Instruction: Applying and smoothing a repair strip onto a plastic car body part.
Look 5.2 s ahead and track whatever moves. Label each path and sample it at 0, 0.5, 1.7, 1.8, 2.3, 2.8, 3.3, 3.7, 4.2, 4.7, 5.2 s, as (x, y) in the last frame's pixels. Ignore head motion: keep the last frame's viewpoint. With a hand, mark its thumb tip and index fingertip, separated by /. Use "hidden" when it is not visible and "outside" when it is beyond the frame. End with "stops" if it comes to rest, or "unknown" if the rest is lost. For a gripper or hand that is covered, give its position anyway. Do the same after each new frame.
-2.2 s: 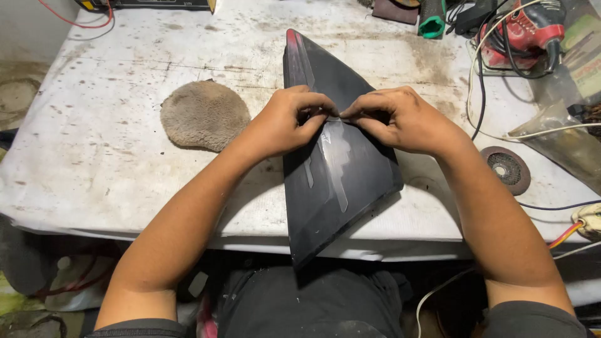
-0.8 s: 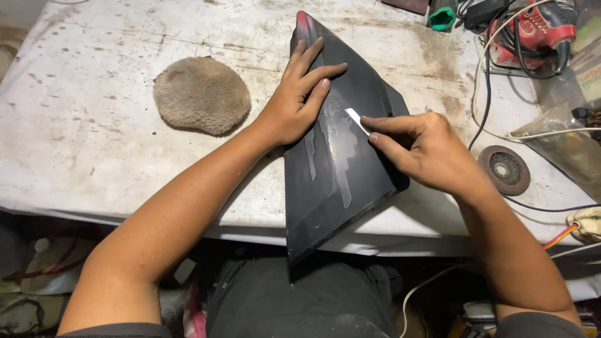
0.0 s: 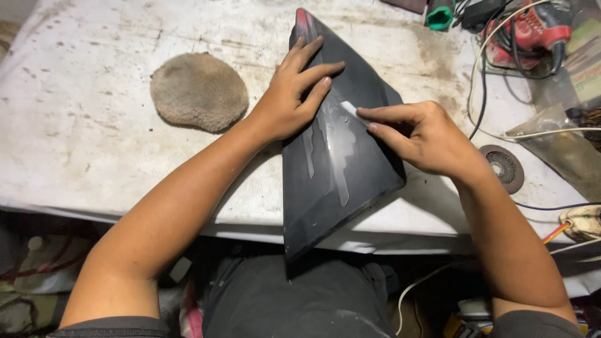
thin silver metal blade strip: (355, 114) (344, 105) (346, 117) (346, 117) (339, 114) (344, 111) (340, 117) (337, 127) (338, 116) (337, 122) (339, 116)
left hand: (327, 81)/(343, 65) (329, 97)/(327, 93) (339, 110)/(338, 102) (340, 109)/(338, 105) (334, 104)/(331, 103) (331, 109)/(337, 101) (328, 117)/(337, 111) (330, 127)/(338, 120) (329, 117)/(336, 112) (327, 122)/(334, 123) (329, 115)/(337, 113)
right hand: (371, 128)/(358, 114) (359, 110)/(346, 100) (363, 125)/(350, 125) (361, 131)/(347, 119) (357, 129)/(343, 112) (368, 112)/(354, 105) (370, 115)/(348, 113) (369, 128)/(348, 127) (365, 111)/(347, 112) (367, 118)/(347, 119) (364, 114)/(348, 111)

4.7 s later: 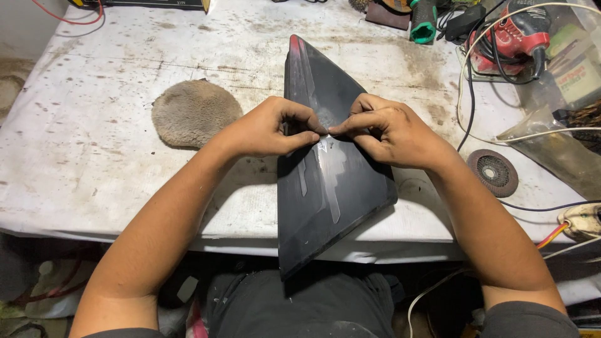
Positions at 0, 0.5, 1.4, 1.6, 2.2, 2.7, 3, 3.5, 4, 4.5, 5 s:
thin silver metal blade strip: (327, 137) (329, 131) (333, 128) (332, 131) (331, 138) (329, 139) (330, 126) (327, 135) (333, 126) (331, 134) (330, 132)
left hand: (317, 137)/(324, 138) (318, 131)/(327, 128) (322, 124)/(331, 119) (321, 126)/(330, 123) (321, 135)/(331, 132) (318, 138)/(327, 135) (320, 123)/(327, 122) (318, 136)/(326, 132) (323, 121)/(330, 118) (320, 130)/(331, 128) (319, 130)/(328, 128)

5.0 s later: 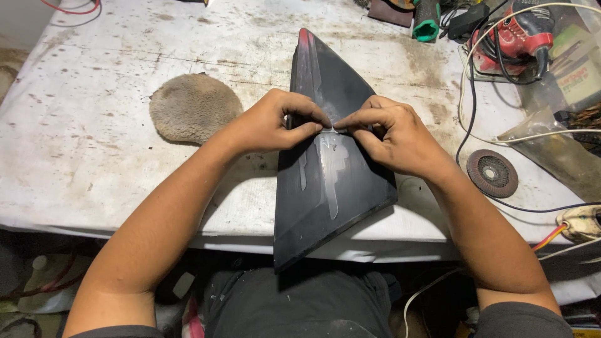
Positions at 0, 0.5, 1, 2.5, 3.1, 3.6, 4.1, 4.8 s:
thin silver metal blade strip: (332, 130) (330, 138) (329, 146) (348, 120) (338, 120) (338, 121) (335, 122) (334, 132)
left hand: (321, 128)/(331, 126) (319, 135)/(328, 134) (319, 145)/(327, 141) (323, 111)/(326, 109) (320, 111)/(319, 112) (325, 119)/(333, 110) (322, 121)/(331, 115) (323, 133)/(331, 130)
right hand: (355, 128)/(338, 126) (357, 136)/(339, 135) (356, 145)/(337, 144) (350, 140)/(357, 139) (358, 116)/(355, 96) (355, 117)/(353, 112) (352, 123)/(346, 117) (352, 130)/(343, 126)

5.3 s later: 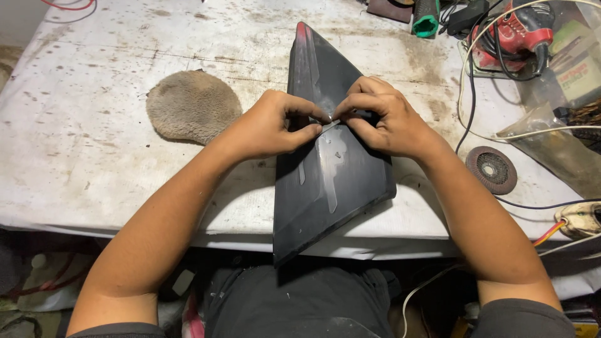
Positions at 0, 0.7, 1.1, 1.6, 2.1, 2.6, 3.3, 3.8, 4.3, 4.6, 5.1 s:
thin silver metal blade strip: (331, 125) (330, 126) (330, 133) (330, 124) (330, 129) (328, 141) (332, 130) (331, 123) (329, 128) (329, 132) (331, 122)
left hand: (320, 132)/(329, 123) (320, 130)/(326, 129) (322, 137)/(329, 138) (319, 128)/(325, 127) (318, 130)/(325, 132) (314, 147)/(321, 146) (324, 133)/(328, 136) (319, 122)/(327, 123) (319, 130)/(328, 131) (317, 133)/(325, 136) (320, 119)/(328, 121)
right hand: (346, 115)/(338, 117) (344, 114)/(335, 119) (345, 120)/(337, 130) (344, 115)/(336, 119) (341, 120)/(337, 124) (341, 135)/(337, 137) (347, 120)/(336, 127) (348, 112)/(336, 115) (344, 119)/(334, 123) (344, 124)/(334, 129) (349, 112)/(335, 115)

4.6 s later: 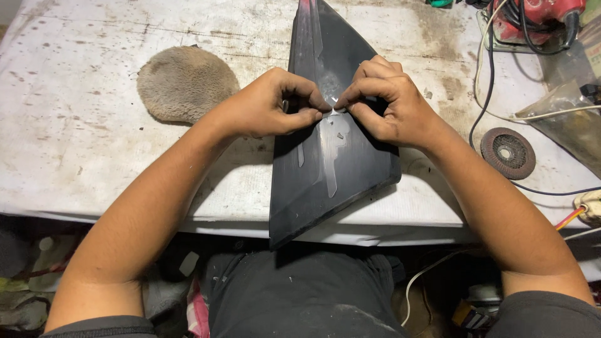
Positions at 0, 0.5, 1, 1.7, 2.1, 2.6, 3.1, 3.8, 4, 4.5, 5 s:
thin silver metal blade strip: (333, 113) (336, 101) (333, 102) (333, 109) (336, 96) (368, 70) (357, 101) (360, 105) (356, 104) (348, 102) (345, 103)
left hand: (321, 114)/(329, 118) (323, 99)/(333, 100) (322, 102)/(330, 102) (321, 112)/(328, 114) (322, 88)/(333, 86) (359, 107)/(334, 34) (338, 101)/(354, 72) (343, 134)/(352, 78) (339, 137)/(350, 73) (341, 137)/(346, 89) (343, 135)/(341, 66)
right hand: (350, 104)/(339, 109) (356, 90)/(341, 94) (351, 90)/(338, 93) (348, 99)/(338, 105) (353, 95)/(341, 90) (390, 75)/(384, 76) (370, 111)/(357, 98) (374, 123)/(356, 103) (371, 118)/(354, 100) (367, 117)/(348, 103) (364, 119)/(345, 104)

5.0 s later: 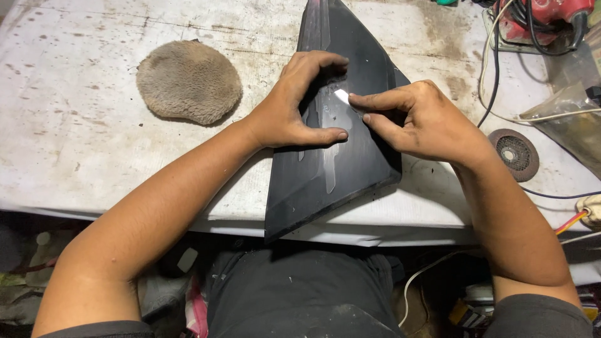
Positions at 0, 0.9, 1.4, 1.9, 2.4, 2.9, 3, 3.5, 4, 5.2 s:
left hand: (347, 135)/(346, 63) (348, 139)/(342, 48) (348, 139)/(341, 48) (346, 139)/(340, 45) (346, 136)/(340, 44) (345, 138)/(341, 46) (346, 137)/(342, 46) (346, 138)/(343, 50) (347, 139)/(342, 46) (349, 137)/(337, 38)
right hand: (368, 119)/(349, 102) (368, 118)/(351, 105) (361, 116)/(346, 100) (356, 114)/(340, 98) (370, 122)/(358, 109) (370, 123)/(355, 106) (374, 124)/(356, 106) (367, 125)/(349, 108) stops

